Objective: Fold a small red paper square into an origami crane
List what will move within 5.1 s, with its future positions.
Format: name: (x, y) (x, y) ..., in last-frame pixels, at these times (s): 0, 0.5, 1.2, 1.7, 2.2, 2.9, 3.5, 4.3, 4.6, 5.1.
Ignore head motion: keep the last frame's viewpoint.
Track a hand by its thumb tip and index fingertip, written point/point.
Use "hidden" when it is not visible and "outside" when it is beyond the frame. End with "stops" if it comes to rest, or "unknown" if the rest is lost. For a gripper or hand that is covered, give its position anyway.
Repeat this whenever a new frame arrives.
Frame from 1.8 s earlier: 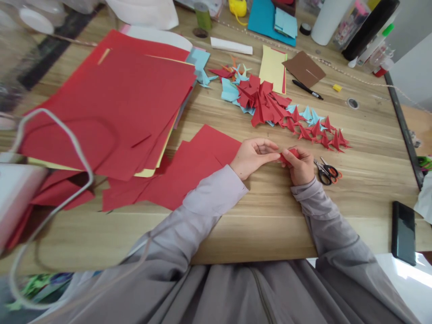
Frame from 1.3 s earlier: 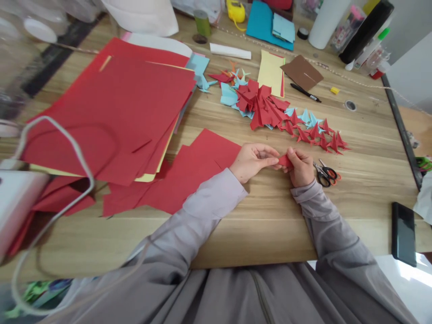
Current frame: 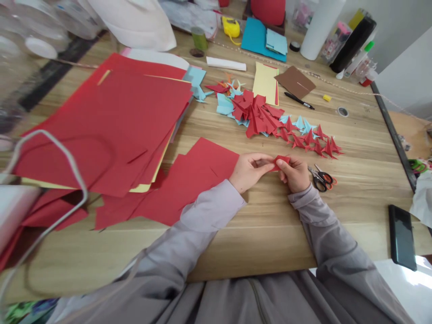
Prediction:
left hand: (280, 165)/(275, 160) (279, 168)/(272, 163) (279, 165)/(272, 159) (272, 159)/(268, 152) (274, 161)/(270, 154) (276, 164)/(271, 157) (273, 159)/(269, 152) (274, 160)/(268, 154) (269, 153)/(267, 152) (273, 161)/(271, 153)
right hand: (276, 160)/(276, 166) (278, 159)/(278, 164) (280, 157)/(279, 163) (275, 162)/(277, 160) (281, 160)/(283, 160) (274, 164)/(275, 166) (280, 159)/(277, 159) (269, 170)/(272, 162) (270, 168)/(273, 156) (275, 163)/(278, 158)

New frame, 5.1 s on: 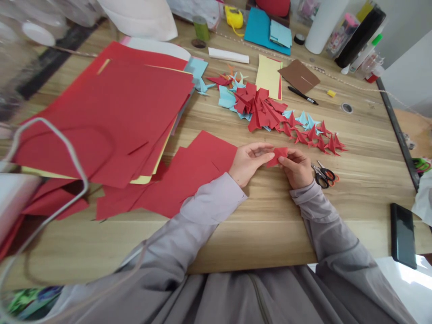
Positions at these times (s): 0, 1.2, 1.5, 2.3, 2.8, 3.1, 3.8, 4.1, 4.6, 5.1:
small folded red paper: (277, 157) (275, 163) (275, 161) (273, 162) (274, 162) (274, 164) (279, 165) (280, 165) (276, 167) (277, 168)
left hand: (276, 156)/(273, 148) (276, 155)/(273, 152) (273, 151)/(274, 149) (279, 159)/(274, 156) (277, 153)/(274, 156) (278, 156)/(275, 158) (280, 156)/(277, 159) (280, 156)/(274, 160) (280, 160)/(276, 149) (278, 162)/(278, 149)
right hand: (278, 158)/(281, 153) (278, 159)/(283, 155) (279, 159)/(282, 156) (279, 157)/(278, 157) (279, 156)/(280, 156) (276, 158)/(277, 158) (283, 155)/(283, 161) (283, 154)/(286, 160) (276, 157)/(281, 162) (280, 157)/(281, 162)

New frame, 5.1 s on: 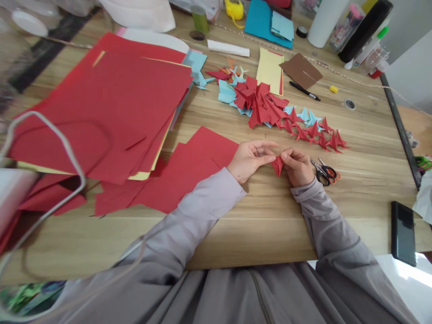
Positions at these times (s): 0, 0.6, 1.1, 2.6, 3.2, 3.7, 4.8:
left hand: (279, 159)/(278, 146) (280, 161)/(278, 144) (280, 161)/(280, 144) (276, 163)/(277, 156) (273, 156)/(271, 155) (276, 160)/(276, 164) (275, 158)/(269, 159)
right hand: (281, 154)/(282, 159) (280, 153)/(281, 159) (283, 150)/(284, 155) (283, 151)/(286, 150) (274, 156)/(279, 156) (277, 159)/(279, 159) (285, 157)/(286, 156)

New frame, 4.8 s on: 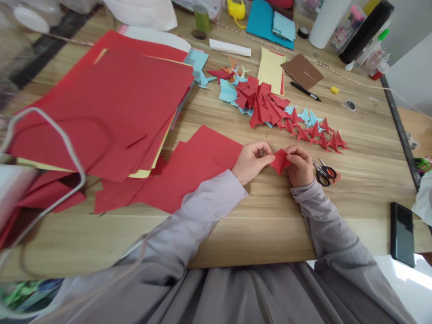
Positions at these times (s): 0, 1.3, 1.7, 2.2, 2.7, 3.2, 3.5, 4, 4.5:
small folded red paper: (280, 160) (276, 154) (277, 153) (277, 152) (279, 151) (276, 154) (276, 155) (277, 155) (277, 161)
left hand: (276, 157)/(270, 158) (274, 152)/(279, 146) (282, 162)/(280, 149) (281, 151)/(277, 149) (285, 163)/(278, 148) (277, 155)/(278, 143) (273, 154)/(278, 147) (269, 152)/(277, 146) (275, 153)/(277, 151)
right hand: (286, 157)/(287, 155) (284, 150)/(282, 147) (282, 151)/(284, 148) (283, 152)/(282, 147) (282, 153)/(285, 139) (279, 154)/(281, 147) stops

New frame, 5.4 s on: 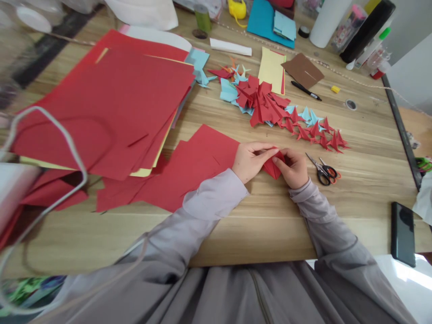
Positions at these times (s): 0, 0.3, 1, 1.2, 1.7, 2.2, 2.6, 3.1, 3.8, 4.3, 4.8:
small folded red paper: (273, 164) (272, 161) (280, 155) (282, 154) (284, 154) (281, 157) (284, 153) (284, 155) (281, 158) (282, 158) (279, 162)
left hand: (279, 151)/(279, 148) (273, 139)/(277, 146) (275, 142)/(277, 143) (277, 144)/(279, 148) (281, 148)/(283, 153) (284, 155)/(280, 152) (283, 155)/(279, 148) (281, 149)/(279, 149) (277, 153)/(276, 152) (279, 154)/(277, 153) (282, 157)/(281, 154)
right hand: (272, 158)/(272, 158) (271, 159)/(272, 159) (279, 151)/(279, 152) (281, 151)/(282, 150) (282, 151)/(286, 150) (280, 154)/(282, 152) (284, 151)/(288, 148) (283, 151)/(287, 148) (277, 155)/(282, 150) (277, 155)/(282, 149) (274, 159)/(280, 154)

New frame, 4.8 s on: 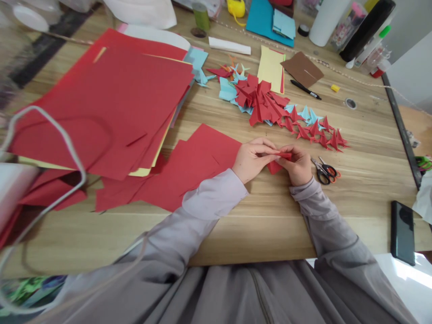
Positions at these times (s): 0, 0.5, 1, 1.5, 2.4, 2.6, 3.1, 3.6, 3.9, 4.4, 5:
small folded red paper: (278, 161) (275, 164) (274, 165) (276, 163) (273, 168) (273, 168) (274, 166) (273, 166) (272, 166) (272, 168) (281, 159)
left hand: (282, 156)/(281, 153) (284, 158)/(283, 155) (285, 159)/(282, 157) (284, 160)/(284, 150) (280, 152)/(281, 153) (280, 152)/(280, 153) (277, 149)/(282, 149) (279, 148)/(280, 151) (277, 147)/(276, 151) (279, 146)/(275, 151) (282, 155)/(278, 148)
right hand: (274, 158)/(279, 153) (269, 161)/(273, 158) (269, 161)/(273, 158) (271, 162)/(276, 157) (266, 165)/(273, 163) (266, 165)/(273, 163) (268, 163)/(272, 163) (268, 163)/(273, 164) (265, 163)/(272, 164) (266, 162)/(272, 164) (276, 154)/(277, 153)

